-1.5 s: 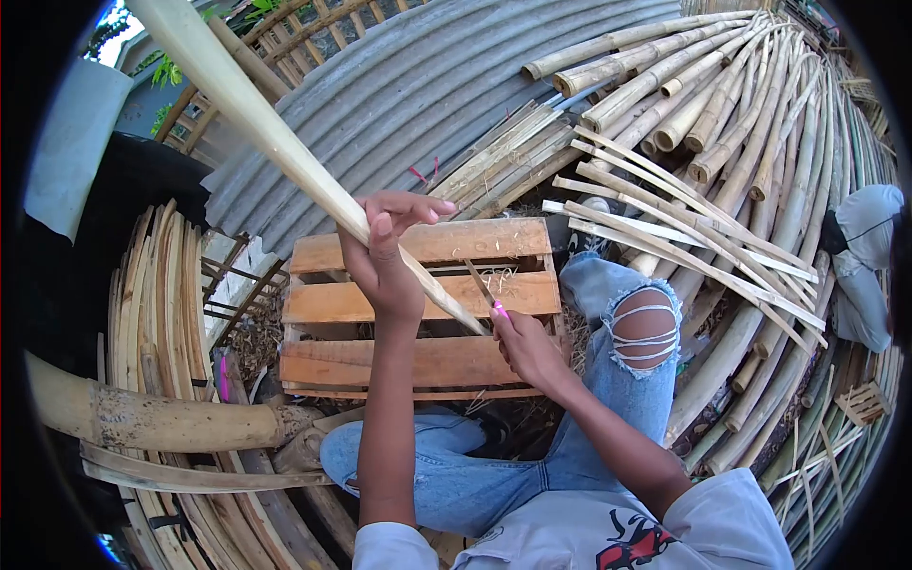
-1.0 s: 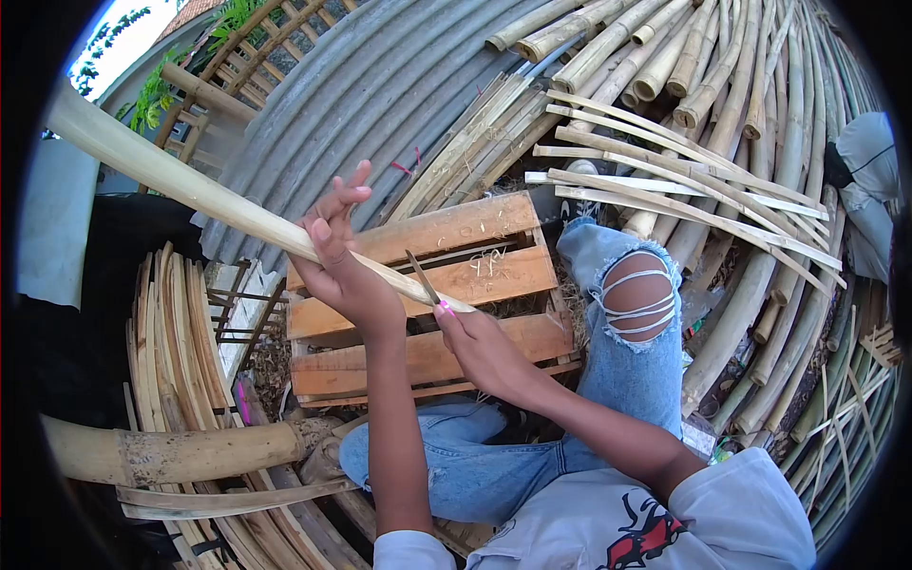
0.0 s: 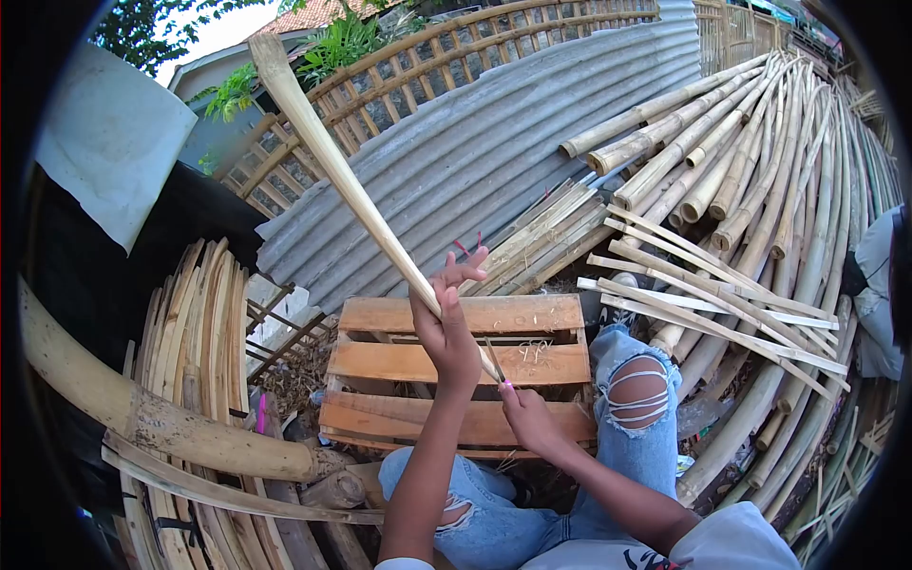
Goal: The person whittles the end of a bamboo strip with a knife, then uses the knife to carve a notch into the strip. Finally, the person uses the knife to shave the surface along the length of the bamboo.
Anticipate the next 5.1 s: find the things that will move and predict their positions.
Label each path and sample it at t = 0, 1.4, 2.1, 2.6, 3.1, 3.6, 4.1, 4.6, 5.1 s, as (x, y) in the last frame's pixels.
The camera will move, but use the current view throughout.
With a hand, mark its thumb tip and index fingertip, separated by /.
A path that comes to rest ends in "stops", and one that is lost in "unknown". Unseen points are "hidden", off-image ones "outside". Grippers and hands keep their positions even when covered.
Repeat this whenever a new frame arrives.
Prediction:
long pale bamboo strip: (382, 235) (386, 286) (409, 287) (455, 280) (417, 275) (358, 258) (340, 273) (354, 286) (333, 299)
pink-handled knife: (502, 378) (493, 381) (484, 368) (530, 390) (503, 341) (467, 345) (446, 341) (453, 348) (456, 359)
left hand: (450, 287)/(453, 276) (431, 297)/(441, 297) (453, 297)/(466, 284) (485, 290)/(490, 285) (451, 296)/(462, 291) (410, 286)/(422, 281) (404, 298)/(421, 292) (410, 306)/(421, 303) (390, 308)/(402, 310)
right hand: (500, 380)/(507, 407) (494, 388)/(499, 415) (489, 382)/(498, 413) (536, 393)/(536, 422) (523, 351)/(516, 328) (487, 385)/(470, 335) (476, 396)/(465, 342) (484, 406)/(473, 352) (484, 413)/(477, 356)

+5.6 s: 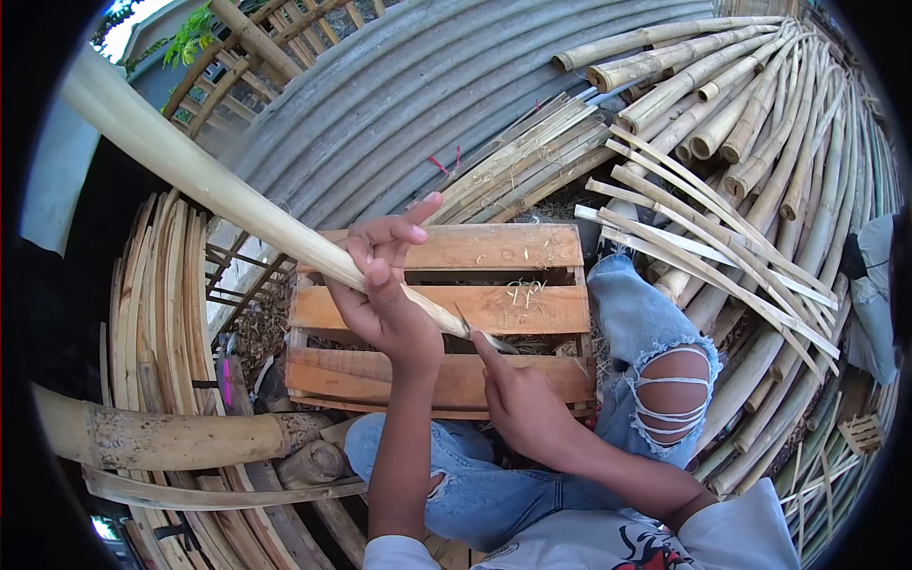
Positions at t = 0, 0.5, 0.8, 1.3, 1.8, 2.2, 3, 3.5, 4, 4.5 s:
long pale bamboo strip: (278, 228) (264, 225) (243, 238) (230, 272) (293, 284) (286, 278) (272, 269) (283, 268) (266, 275) (266, 266)
pink-handled knife: (467, 328) (451, 321) (422, 325) (464, 329) (452, 333) (459, 332) (476, 339) (464, 340) (484, 341) (457, 340)
left hand: (364, 265)/(386, 255) (359, 251)/(378, 266) (328, 248)/(349, 258) (317, 262)/(329, 274) (346, 256)/(352, 267) (351, 252)/(358, 265) (349, 257)/(355, 270) (371, 260)/(371, 272) (339, 257)/(349, 274) (344, 256)/(355, 268)
right hand: (489, 386)/(482, 327) (474, 388)/(469, 322) (451, 394)/(441, 327) (476, 369)/(475, 321) (459, 378)/(462, 312) (471, 370)/(469, 317) (483, 361)/(484, 316) (473, 369)/(476, 315) (490, 374)/(492, 335) (468, 375)/(465, 322)

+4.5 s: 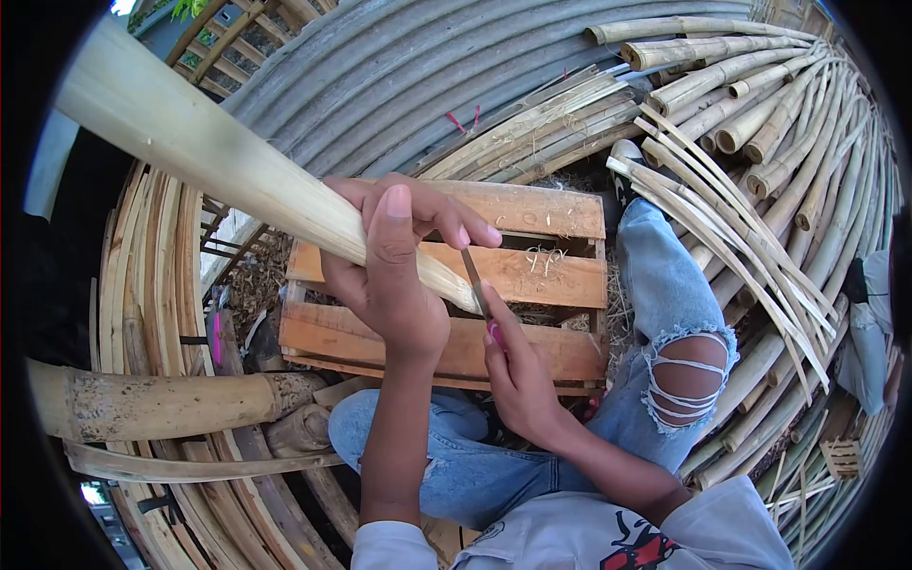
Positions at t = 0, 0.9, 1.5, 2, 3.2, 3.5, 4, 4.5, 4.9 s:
long pale bamboo strip: (278, 192) (267, 180) (272, 182) (252, 180) (292, 167) (282, 185) (288, 172) (286, 119) (267, 135)
pink-handled knife: (483, 304) (491, 301) (480, 306) (502, 322) (486, 311) (484, 309) (492, 308) (508, 311) (497, 305)
left hand: (386, 185)/(394, 203) (386, 188)/(392, 204) (381, 190)/(389, 208) (376, 189)/(377, 210) (397, 183)/(404, 207) (403, 181)/(406, 202) (431, 182)/(431, 199) (451, 179)/(453, 202) (432, 183)/(433, 200)
right hand: (492, 343)/(494, 284) (496, 334)/(506, 288) (485, 342)/(496, 285) (504, 344)/(507, 306) (485, 349)/(497, 290) (484, 349)/(496, 291) (493, 357)/(505, 281) (503, 351)/(517, 283) (495, 352)/(511, 287)

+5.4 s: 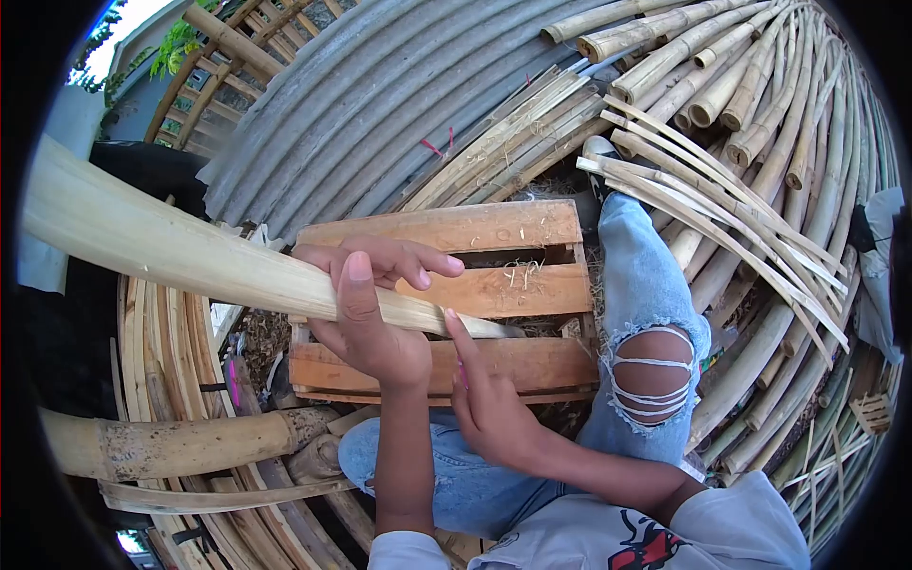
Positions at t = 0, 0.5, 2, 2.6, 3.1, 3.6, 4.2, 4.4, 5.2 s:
long pale bamboo strip: (249, 274) (262, 291) (237, 265) (280, 246) (303, 265) (304, 266) (263, 307) (251, 290) (120, 57)
pink-handled knife: (452, 335) (471, 341) (468, 342) (478, 344) (436, 357) (434, 353) (431, 350) (443, 343) (456, 281)
left hand: (350, 254)/(355, 267) (292, 265)/(315, 270) (265, 254)/(298, 253) (312, 320)/(360, 292) (321, 313)/(357, 312) (326, 327)/(370, 321) (290, 334)/(346, 320) (283, 319)/(339, 310) unknown
right hand: (459, 384)/(467, 312) (468, 378)/(478, 313) (462, 363)/(472, 314) (487, 334)/(479, 351) (438, 336)/(449, 379) (433, 341)/(445, 378) (437, 354)/(448, 388) (447, 343)/(460, 377) (414, 319)/(452, 311)

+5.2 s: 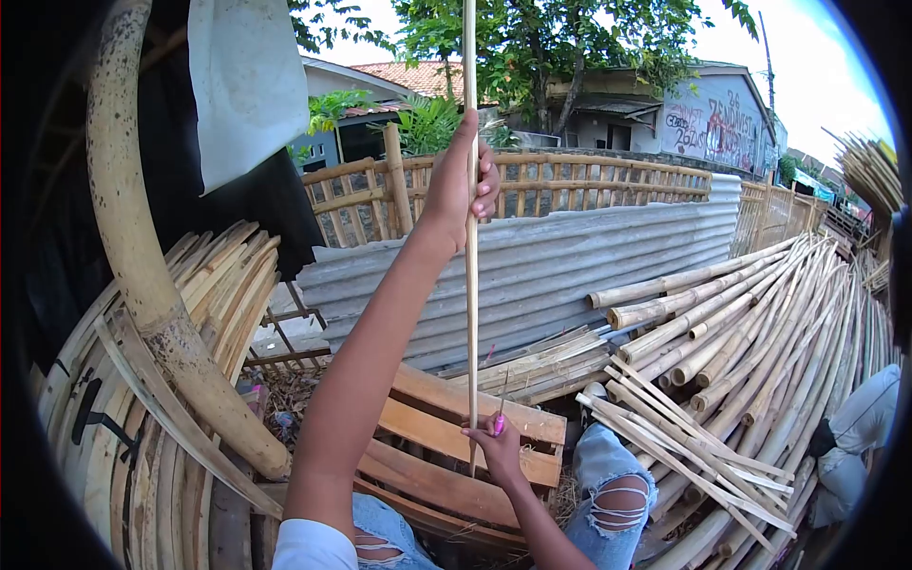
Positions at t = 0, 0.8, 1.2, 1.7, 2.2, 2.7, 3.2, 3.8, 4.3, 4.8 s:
long pale bamboo strip: (472, 214) (469, 179) (475, 195) (476, 203) (479, 188) (492, 199) (503, 197) (497, 200) (526, 226) (541, 225)
pink-handled knife: (500, 416) (518, 354) (520, 257) (505, 250) (511, 229) (503, 266) (516, 282) (527, 242) (544, 256) (538, 324)
left hand: (466, 110)/(479, 170) (476, 67)/(479, 118) (491, 64)/(485, 114) (490, 72)/(487, 114) (481, 66)/(482, 112) (498, 69)/(498, 111) (515, 66)/(512, 112) (509, 69)/(504, 116) (558, 80)/(546, 123) (579, 82)/(566, 126)
right hand: (465, 427)/(489, 432) (512, 362)/(519, 376) (525, 273)/(524, 254) (504, 260)/(503, 241) (514, 247)/(512, 230) (507, 273)/(502, 263) (517, 287)/(511, 274) (538, 257)/(527, 247) (534, 276)/(532, 254) (534, 334)/(541, 304)

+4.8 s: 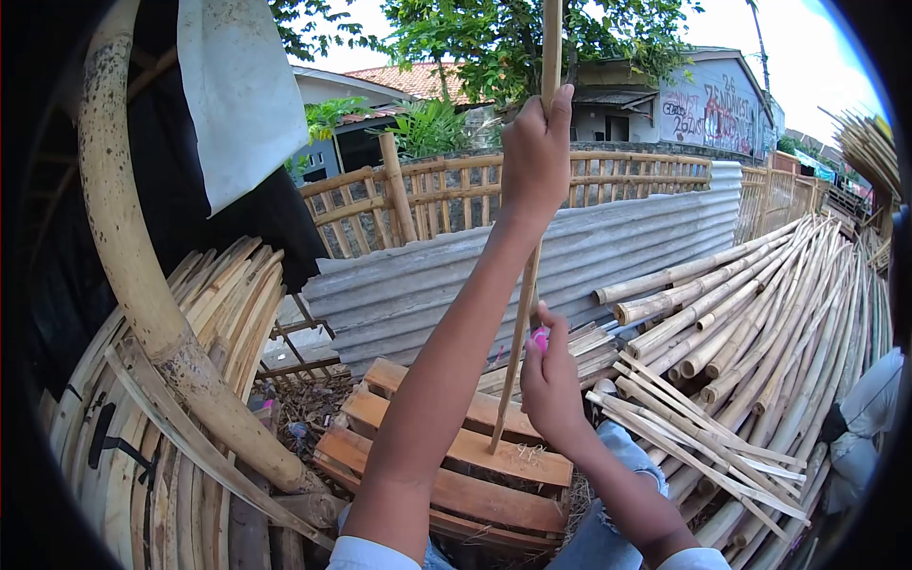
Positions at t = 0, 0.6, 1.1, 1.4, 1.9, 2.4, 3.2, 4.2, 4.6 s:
long pale bamboo strip: (536, 235) (483, 209) (485, 202) (497, 211) (456, 217) (453, 220) (452, 205) (496, 224) (460, 217)
pink-handled knife: (539, 332) (523, 368) (506, 359) (503, 374) (515, 365) (515, 370) (514, 384) (525, 370) (529, 339)
left hand: (566, 86)/(556, 132) (466, 75)/(487, 122) (485, 168)/(506, 168) (502, 193)/(514, 196) (445, 192)/(471, 204) (457, 194)/(466, 208) (427, 172)/(458, 198) (474, 164)/(505, 195) (430, 167)/(474, 189)
right hand: (534, 343)/(541, 312) (510, 381)/(516, 355) (488, 384)/(501, 368) (491, 381)/(505, 364) (496, 386)/(522, 348) (500, 386)/(520, 351) (505, 399)/(518, 360) (526, 382)/(524, 348) (526, 355)/(521, 319)

